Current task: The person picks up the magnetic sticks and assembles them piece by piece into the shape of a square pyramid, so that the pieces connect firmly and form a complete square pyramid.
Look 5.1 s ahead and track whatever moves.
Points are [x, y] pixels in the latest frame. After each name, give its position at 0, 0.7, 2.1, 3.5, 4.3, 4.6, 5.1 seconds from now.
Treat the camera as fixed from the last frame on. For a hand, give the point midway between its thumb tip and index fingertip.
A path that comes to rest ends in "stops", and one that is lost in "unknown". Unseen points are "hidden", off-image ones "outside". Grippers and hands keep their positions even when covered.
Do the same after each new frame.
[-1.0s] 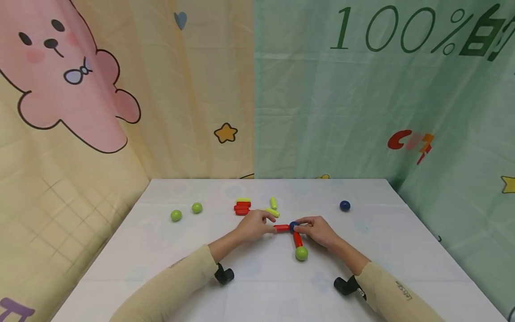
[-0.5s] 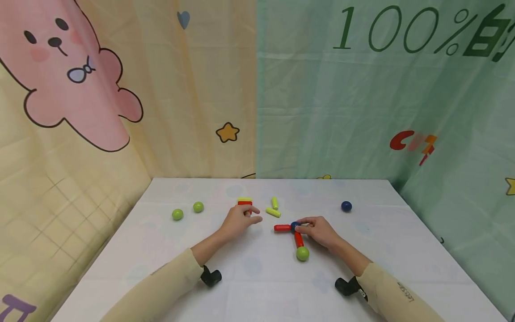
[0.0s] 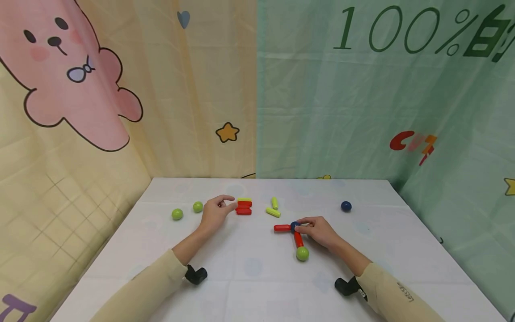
green magnetic ball: [198, 207] hidden [201, 208] [239, 213] [260, 228] [265, 230] [269, 230]
left hand: [234, 203] [204, 197] [198, 207] [238, 213] [261, 229] [267, 231] [270, 230]

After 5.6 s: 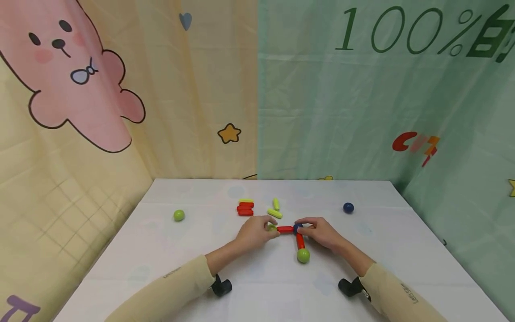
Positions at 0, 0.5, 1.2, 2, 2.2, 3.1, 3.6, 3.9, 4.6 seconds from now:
magnetic stick and ball assembly: [299, 236] [300, 236] [300, 238] [307, 240] stops
green magnetic ball: [272, 231] [271, 229] [275, 227] [295, 222] [299, 223] [302, 224] stops
left hand: [277, 232] [295, 258] [298, 263] [288, 259] [286, 258] [284, 253] stops
right hand: [295, 229] [295, 230] [299, 233] [311, 245] [311, 248] [306, 225] stops

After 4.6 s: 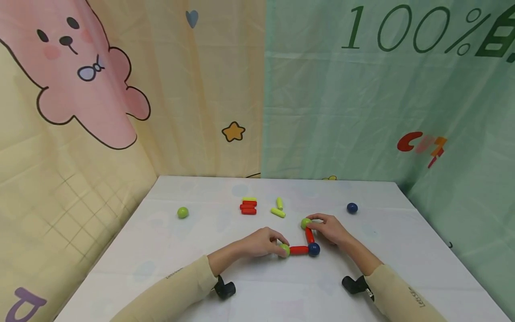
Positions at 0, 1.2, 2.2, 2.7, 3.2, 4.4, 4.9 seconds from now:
yellow-green magnetic stick: [278, 213] [278, 213] [279, 213] [281, 216] [283, 219] [294, 224] [294, 224]
left hand: [287, 252] [278, 213] [276, 215] [278, 218] [280, 222] [291, 227] [291, 226]

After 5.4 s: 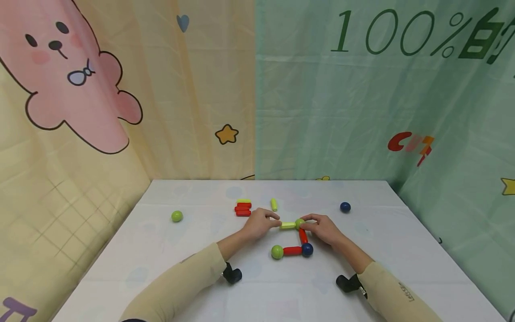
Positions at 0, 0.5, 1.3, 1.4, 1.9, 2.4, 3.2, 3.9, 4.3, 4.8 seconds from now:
left hand: [280, 223] [268, 221] [244, 217] [239, 215] [218, 210] [201, 207] [177, 208] [172, 214] [174, 216] [177, 217]

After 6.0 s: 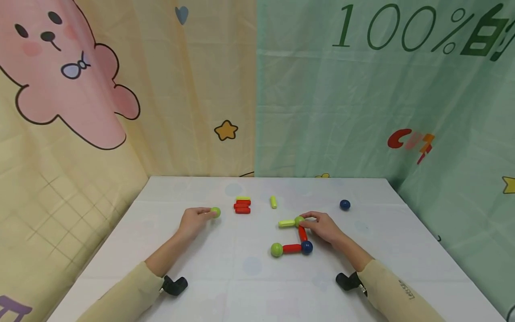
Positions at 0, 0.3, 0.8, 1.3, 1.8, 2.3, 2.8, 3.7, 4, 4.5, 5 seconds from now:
green magnetic ball: [215, 212] [226, 213] [245, 217] [259, 221] [270, 224] stops
left hand: [211, 213] [223, 213] [243, 217] [257, 222] [269, 225] [273, 226] [272, 225] [251, 220] [249, 214] [266, 205] [269, 203]

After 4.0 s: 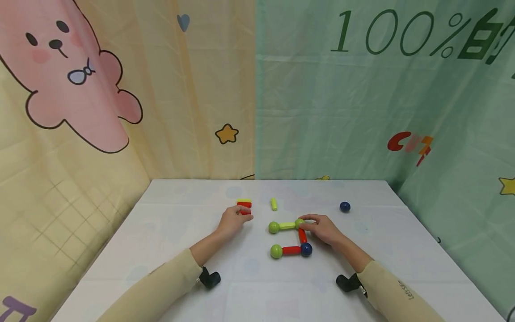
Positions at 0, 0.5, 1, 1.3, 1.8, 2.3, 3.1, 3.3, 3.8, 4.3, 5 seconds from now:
yellow-green magnetic stick: [274, 205] [274, 205] [274, 205] [275, 204] [275, 203] [278, 204] [282, 206] [281, 206] [280, 205] [276, 208] [270, 218]
left hand: [249, 216] [266, 207] [270, 205] [272, 205] [273, 206] [274, 209] [277, 210] [277, 210] [275, 210] [271, 214] [264, 224]

